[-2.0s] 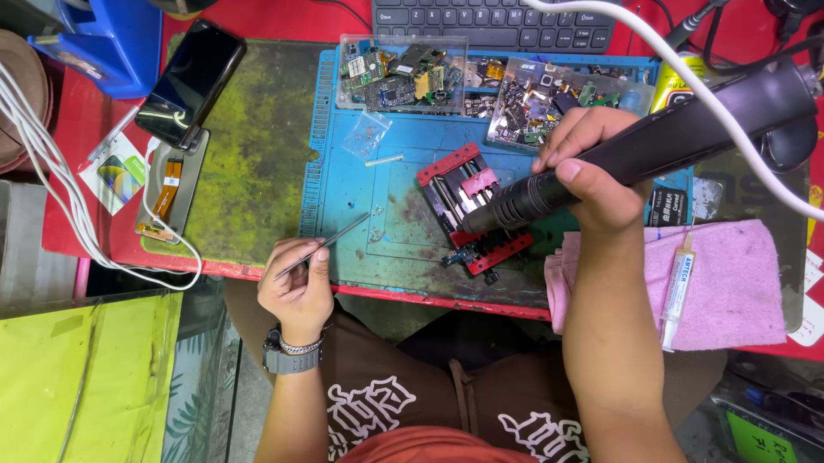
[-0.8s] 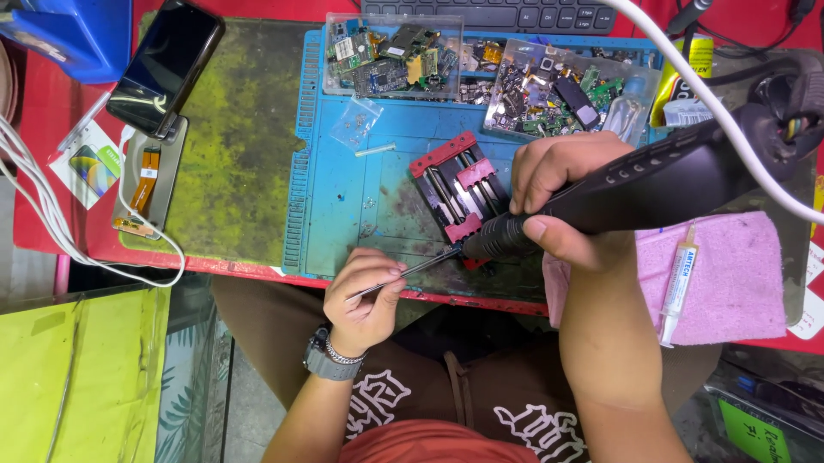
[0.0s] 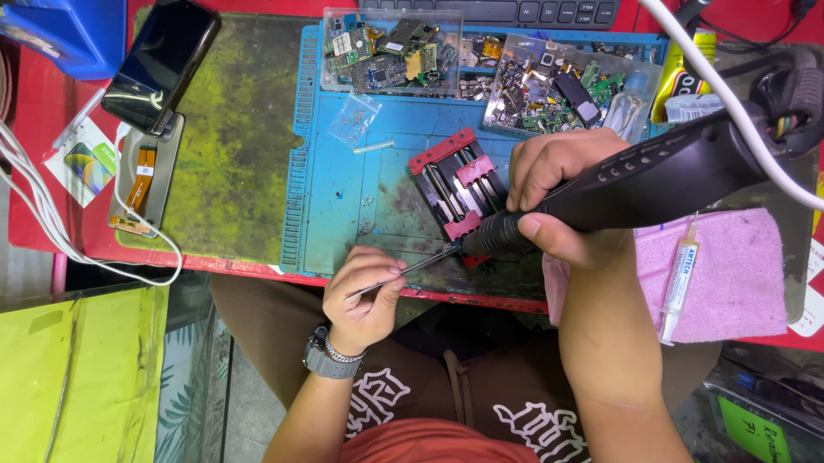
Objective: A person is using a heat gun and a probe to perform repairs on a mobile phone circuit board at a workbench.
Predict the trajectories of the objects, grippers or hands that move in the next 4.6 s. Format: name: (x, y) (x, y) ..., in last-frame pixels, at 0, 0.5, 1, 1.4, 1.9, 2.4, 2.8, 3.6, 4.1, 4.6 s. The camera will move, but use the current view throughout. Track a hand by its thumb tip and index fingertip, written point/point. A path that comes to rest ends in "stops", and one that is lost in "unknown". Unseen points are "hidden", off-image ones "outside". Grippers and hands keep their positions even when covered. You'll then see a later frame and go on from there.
black heat gun: (648, 179) (645, 180) (651, 177) (652, 177) (646, 178) (647, 177) (647, 177) (652, 175) (668, 149) (661, 151)
thin metal tweezers (probe): (400, 274) (397, 271) (395, 267) (396, 267) (396, 267) (397, 268) (397, 266) (396, 265) (312, 246) (312, 236)
left hand: (404, 276)/(400, 274) (398, 274)/(397, 271) (396, 267)/(395, 266) (396, 267)/(395, 266) (397, 267)/(396, 266) (398, 268)/(397, 267) (398, 267)/(397, 266) (395, 267)/(394, 266) (316, 244)/(312, 246) (312, 239)/(309, 239)
right hand: (515, 213)/(528, 215) (510, 214)/(527, 216) (519, 207)/(532, 210) (519, 207)/(532, 210) (516, 210)/(530, 210) (515, 210)/(531, 210) (516, 209)/(529, 208) (521, 208)/(533, 208) (565, 174)/(568, 169) (553, 177)/(560, 172)

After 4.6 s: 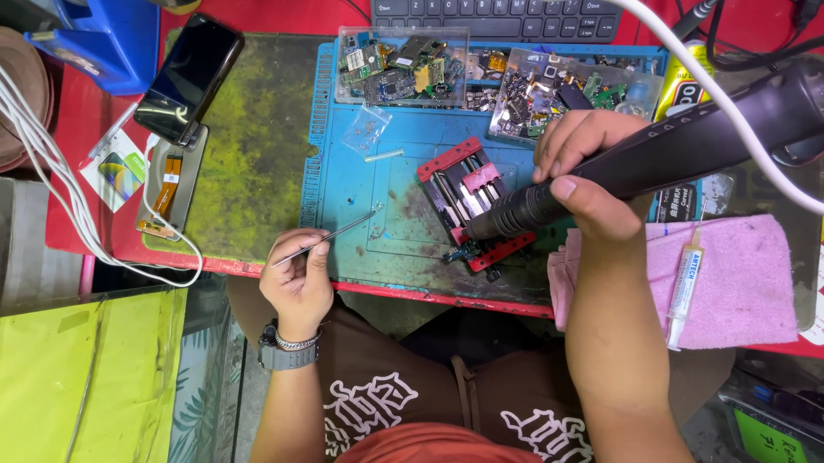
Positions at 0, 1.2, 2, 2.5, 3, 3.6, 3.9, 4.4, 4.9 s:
thin metal tweezers (probe): (323, 239) (411, 277) (416, 265) (428, 277) stops
left hand: (323, 242)/(320, 242) (412, 279)/(409, 277) (417, 265)/(415, 265) (432, 281)/(432, 281) stops
right hand: (550, 182)/(558, 177) (537, 186)/(547, 188) (536, 183)/(546, 185) (535, 181)/(546, 185) (530, 189)/(541, 192) stops

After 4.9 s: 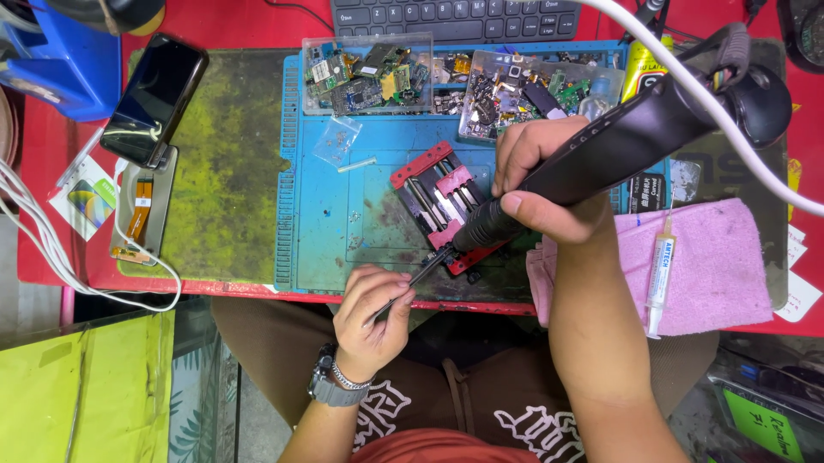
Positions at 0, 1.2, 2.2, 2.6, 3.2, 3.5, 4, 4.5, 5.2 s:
thin metal tweezers (probe): (408, 287) (406, 287) (407, 288) (407, 288) (401, 290) (348, 296) (318, 262) (319, 262) (400, 304)
left hand: (410, 290)/(410, 286) (409, 288)/(408, 284) (411, 289)/(411, 287) (411, 288)/(411, 286) (407, 291)/(407, 288) (359, 287)/(357, 287) (318, 265)/(316, 265) (319, 266)/(316, 266) (405, 310)/(400, 303)

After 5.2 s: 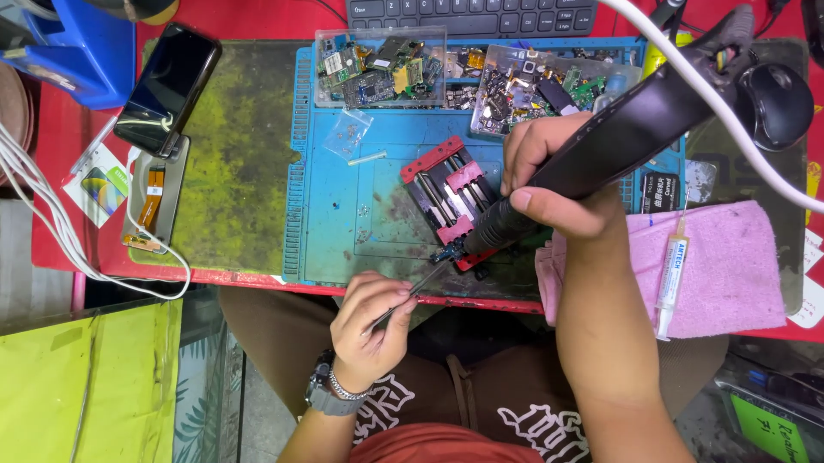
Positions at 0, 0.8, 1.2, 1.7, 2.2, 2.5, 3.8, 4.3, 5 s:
thin metal tweezers (probe): (408, 297) (403, 291) (394, 292) (393, 292) (377, 291) (390, 293) (415, 287) stops
left hand: (413, 303)/(407, 296) (407, 300)/(401, 293) (397, 299)/(392, 294) (396, 299)/(391, 294) (380, 294)/(375, 293) (393, 299)/(388, 295) (418, 295)/(413, 290) stops

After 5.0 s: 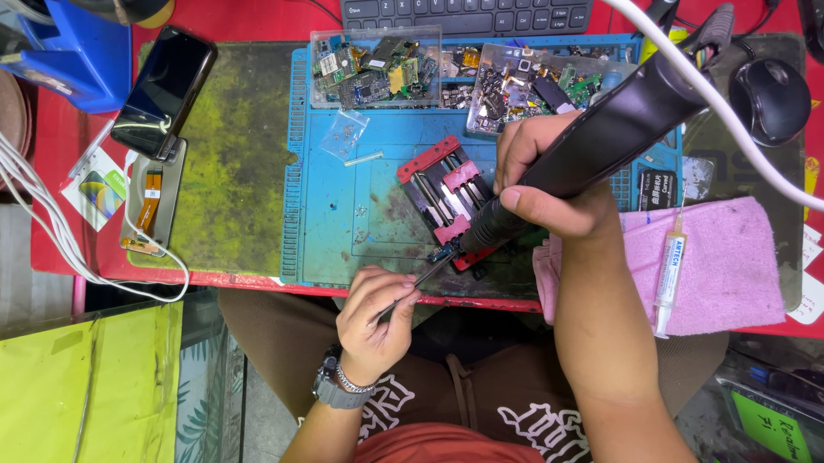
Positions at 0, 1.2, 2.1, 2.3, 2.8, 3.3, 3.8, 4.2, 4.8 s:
thin metal tweezers (probe): (412, 287) (414, 286) (404, 292) (372, 291) (316, 255) (322, 254) (323, 253) (322, 260) (407, 288)
left hand: (417, 290)/(415, 287) (418, 289)/(418, 287) (407, 300)/(402, 295) (376, 295)/(373, 294) (315, 258)/(312, 259) (322, 256)/(319, 257) (323, 255)/(320, 256) (325, 264)/(320, 263) (413, 293)/(410, 289)

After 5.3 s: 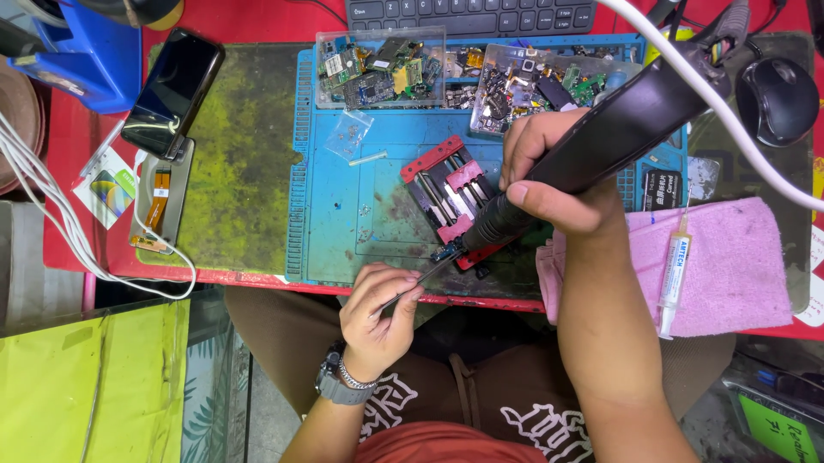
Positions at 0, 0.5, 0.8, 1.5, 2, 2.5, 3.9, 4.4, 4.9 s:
black heat gun: (608, 135) (608, 136) (615, 133) (606, 132) (607, 133) (624, 129) hidden hidden hidden
thin metal tweezers (probe): (416, 283) (414, 283) (333, 281) (314, 243) (315, 244) (307, 247) (333, 223) (336, 226) (339, 229)
left hand: (418, 285)/(418, 283) (418, 286)/(416, 284) (352, 272)/(350, 274) (314, 245)/(309, 246) (315, 245)/(311, 246) (308, 248)/(304, 248) (326, 226)/(326, 225) unknown
right hand: (503, 185)/(515, 188) (506, 184)/(518, 187) (512, 179)/(522, 180) (516, 172)/(526, 171) (516, 173)/(525, 172) (542, 157)/(539, 153) unknown

